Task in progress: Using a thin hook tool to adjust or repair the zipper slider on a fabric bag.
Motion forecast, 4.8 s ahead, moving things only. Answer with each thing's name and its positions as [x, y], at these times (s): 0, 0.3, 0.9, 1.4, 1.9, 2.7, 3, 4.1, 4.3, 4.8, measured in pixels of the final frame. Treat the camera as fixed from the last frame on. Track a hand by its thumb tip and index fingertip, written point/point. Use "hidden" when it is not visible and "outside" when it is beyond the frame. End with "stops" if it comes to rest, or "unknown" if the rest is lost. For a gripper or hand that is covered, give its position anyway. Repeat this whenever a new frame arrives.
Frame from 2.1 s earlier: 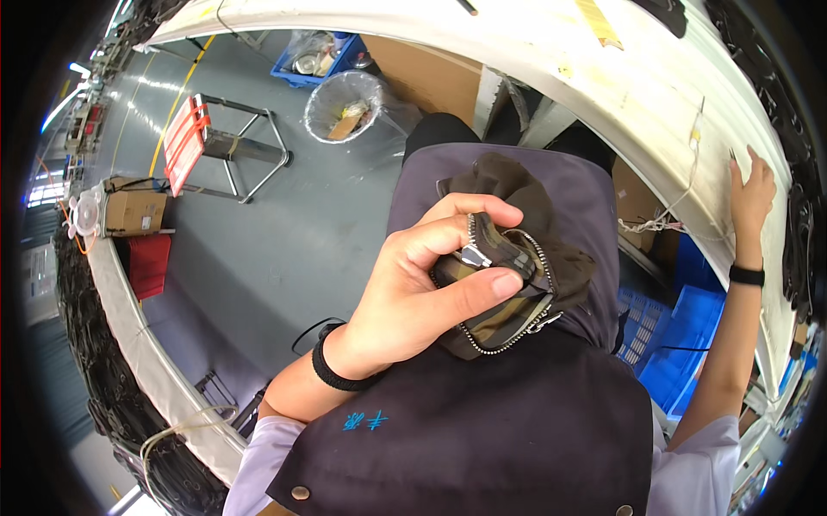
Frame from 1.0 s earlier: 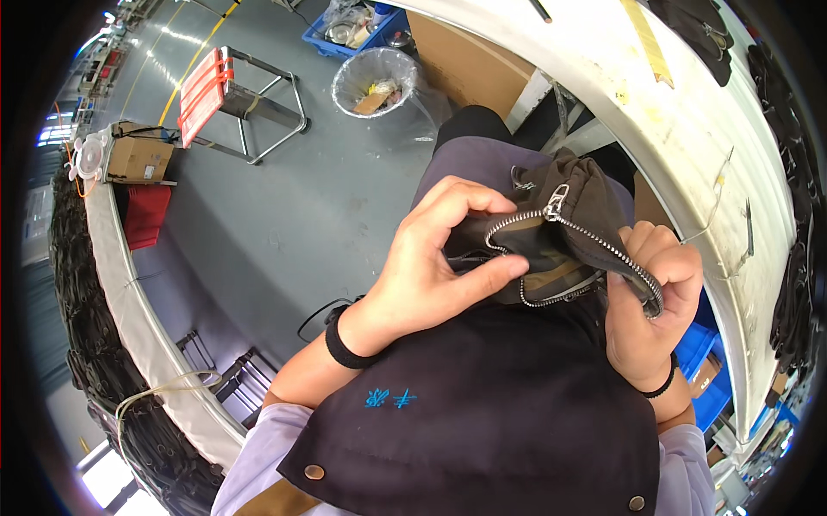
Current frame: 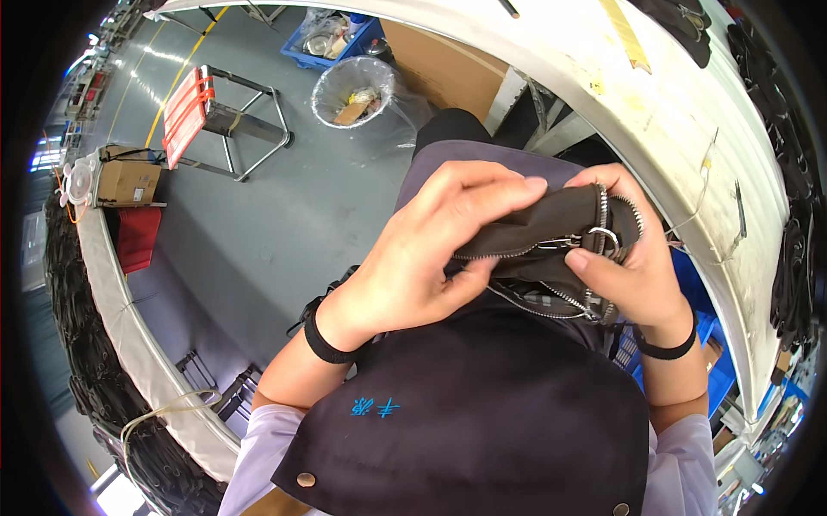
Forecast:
dark brown zippered fabric bag: [553, 243] [578, 247] [568, 164] [552, 165] [573, 241] [582, 309] [565, 297] [537, 210] [519, 197] [519, 189]
left hand: [498, 265]/[528, 184] [537, 215]/[582, 200] [544, 168]/[551, 156] [506, 202]/[519, 181] [559, 221]/[550, 233] [555, 287]/[566, 277] [542, 248]/[554, 242] [514, 150]/[500, 155] [444, 56]/[447, 66] outside
right hand: [571, 253]/[576, 186] [581, 235]/[582, 140] [534, 208]/[574, 148] [577, 221]/[573, 176] [590, 276]/[598, 231] [575, 311]/[585, 297] [560, 267]/[570, 262] [561, 184]/[562, 193] [574, 177]/[571, 190] [572, 172]/[568, 185]

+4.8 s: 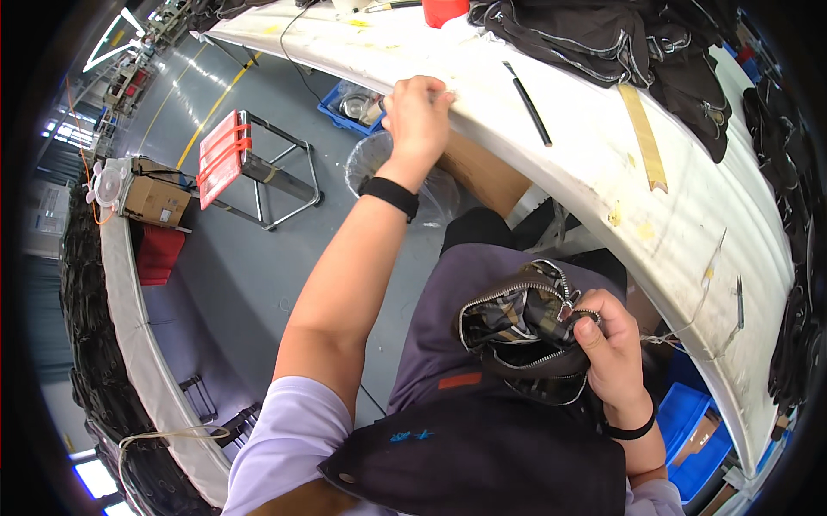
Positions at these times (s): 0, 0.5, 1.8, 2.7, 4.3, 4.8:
dark brown zippered fabric bag: [530, 329] [542, 313] [557, 397] [531, 432] [532, 363] [592, 328]
left hand: [443, 100]/[435, 92] [528, 399]/[535, 360] [524, 433]/[525, 396] [522, 414]/[528, 407] [424, 149]/[428, 149] [506, 361]/[508, 310]
right hand: [576, 320]/[572, 324] [599, 277]/[586, 285] [579, 394]/[591, 359] [579, 393]/[553, 402] [609, 325]/[586, 332] [691, 338]/[673, 312]

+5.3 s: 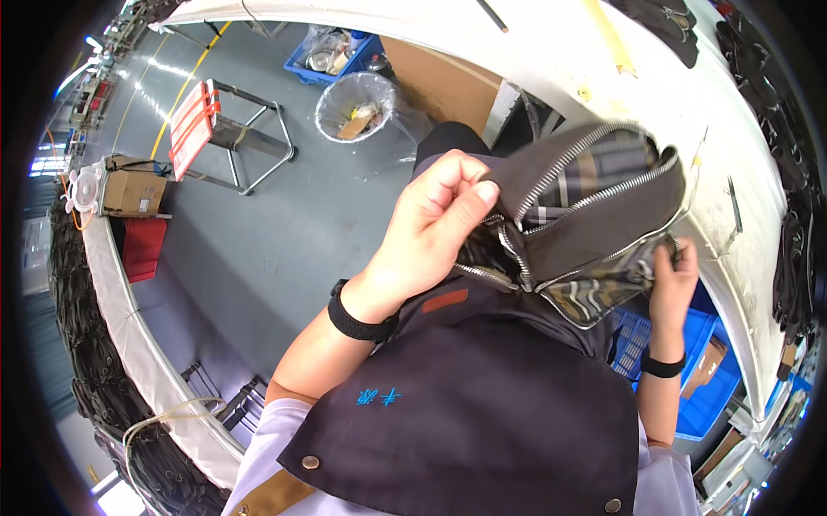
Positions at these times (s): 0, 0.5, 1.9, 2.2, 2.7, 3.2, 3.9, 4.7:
dark brown zippered fabric bag: [575, 222] [591, 257] [540, 301] [549, 317] [574, 287] [558, 301] [519, 270] [527, 245]
left hand: [492, 189]/[494, 194] [553, 253]/[553, 244] [540, 275]/[537, 260] [529, 289]/[537, 275] [489, 270]/[504, 259] [528, 294]/[522, 281] [424, 98]/[436, 102] [377, 61]/[377, 60]
right hand: [659, 246]/[662, 236] [607, 293]/[656, 236] [572, 315]/[561, 306] [561, 304]/[550, 304] [528, 311]/[525, 306] [552, 303]/[540, 304] [560, 263]/[547, 261] [570, 233]/[556, 228]

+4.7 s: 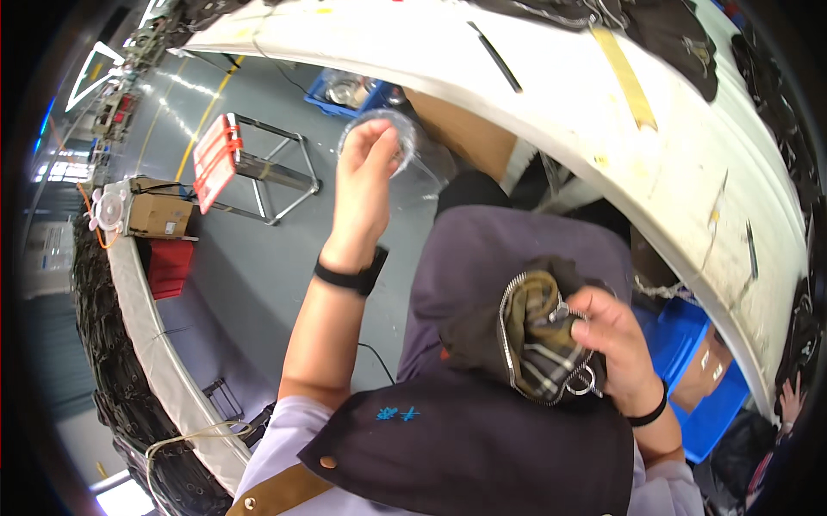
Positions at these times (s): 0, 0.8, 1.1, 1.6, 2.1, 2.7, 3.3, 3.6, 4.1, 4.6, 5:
dark brown zippered fabric bag: [532, 332] [555, 284] [562, 288] [511, 352] [514, 427] [507, 413] [478, 363] [490, 351] [493, 348] [473, 339] [476, 338]
left hand: [392, 130]/[393, 124] [539, 383]/[558, 395] [599, 308]/[618, 283] [527, 373]/[548, 344] [462, 476]/[505, 455] [460, 486]/[508, 457] [501, 394]/[531, 366] [488, 406]/[522, 366] [499, 382]/[529, 337] [483, 365]/[514, 320] [470, 403]/[491, 347]
right hand: [574, 322]/[563, 315] [589, 294]/[601, 285] [491, 390]/[490, 394] [644, 426]/[638, 332] [438, 390]/[463, 368] [471, 332]/[503, 339] [444, 274]/[462, 292] [465, 308]/[473, 315] [525, 334]/[520, 330] [511, 352]/[538, 290] [537, 316]/[553, 315]

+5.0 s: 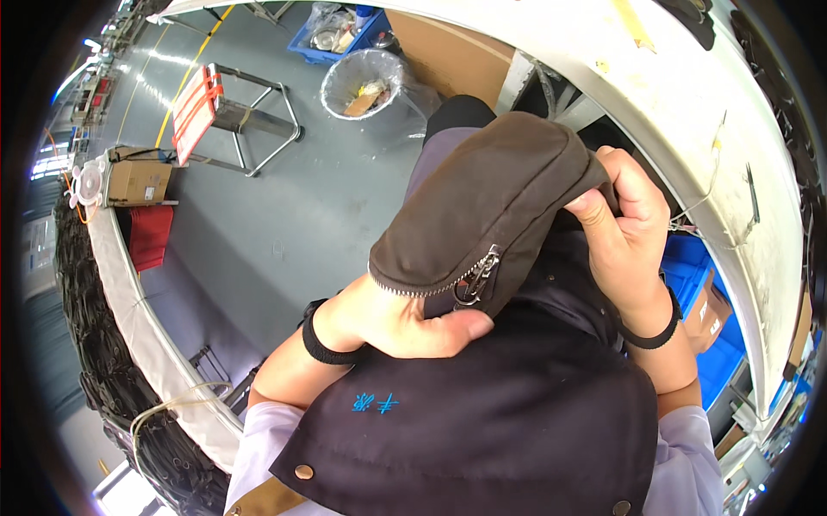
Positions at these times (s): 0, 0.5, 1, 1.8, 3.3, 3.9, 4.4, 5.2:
dark brown zippered fabric bag: [491, 213] [522, 222] [567, 218] [591, 223] [548, 244] [551, 253] [530, 252] [552, 264]
metal thread snips: [752, 192] [752, 192] [752, 192] [752, 192] [754, 189] [690, 277] [616, 297] [652, 287]
left hand: [487, 299]/[513, 216] [540, 202]/[566, 190] [605, 214]/[622, 205] [628, 225]/[633, 220] [582, 301]/[596, 231] [605, 296]/[614, 269] [598, 318]/[605, 295] [598, 327]/[610, 293]
right hand: [561, 187]/[575, 195] [558, 228]/[539, 189] [627, 278]/[640, 255] [719, 262]/[703, 260] [753, 194]/[759, 187] [648, 282]/[639, 268] [639, 280]/[618, 274] [653, 310]/[670, 274]

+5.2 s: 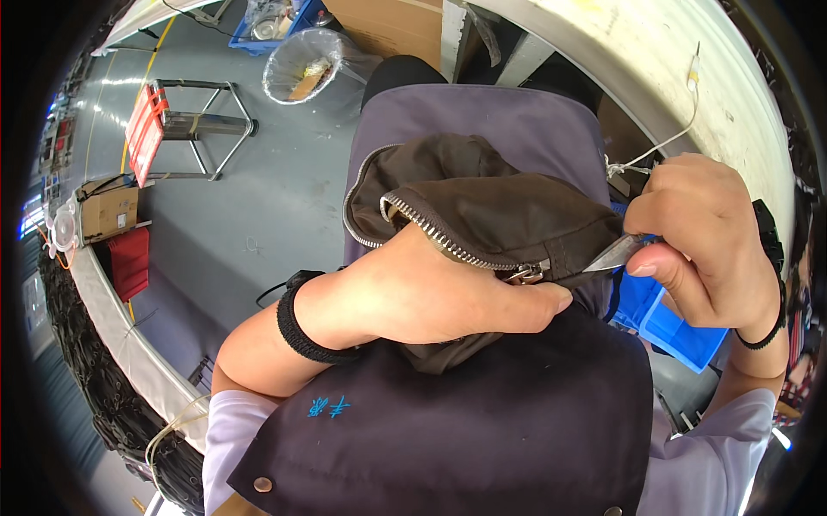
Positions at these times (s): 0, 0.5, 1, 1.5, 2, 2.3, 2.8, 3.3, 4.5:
metal thread snips: [618, 253] [612, 255] [609, 264] [609, 268] [609, 270] [609, 270] [627, 265] [700, 253] hidden
thin hook tool on a string: [694, 70] [694, 70] [694, 70] [694, 70] [694, 70] [694, 70] [694, 70] [694, 70] [744, 116]
left hand: [553, 305]/[568, 258] [552, 302]/[565, 262] [553, 307]/[563, 266] [553, 313]/[562, 274] [553, 313]/[561, 275] [554, 316]/[563, 277] [552, 313]/[569, 268] [554, 315]/[574, 257] [549, 301]/[547, 260]
right hand: [626, 278]/[646, 228] [621, 285]/[646, 228] [620, 291]/[645, 236] [618, 291]/[645, 243] [617, 294]/[638, 248] [617, 293]/[639, 248] [623, 300]/[637, 251] [642, 263]/[646, 273] [761, 125]/[713, 80]

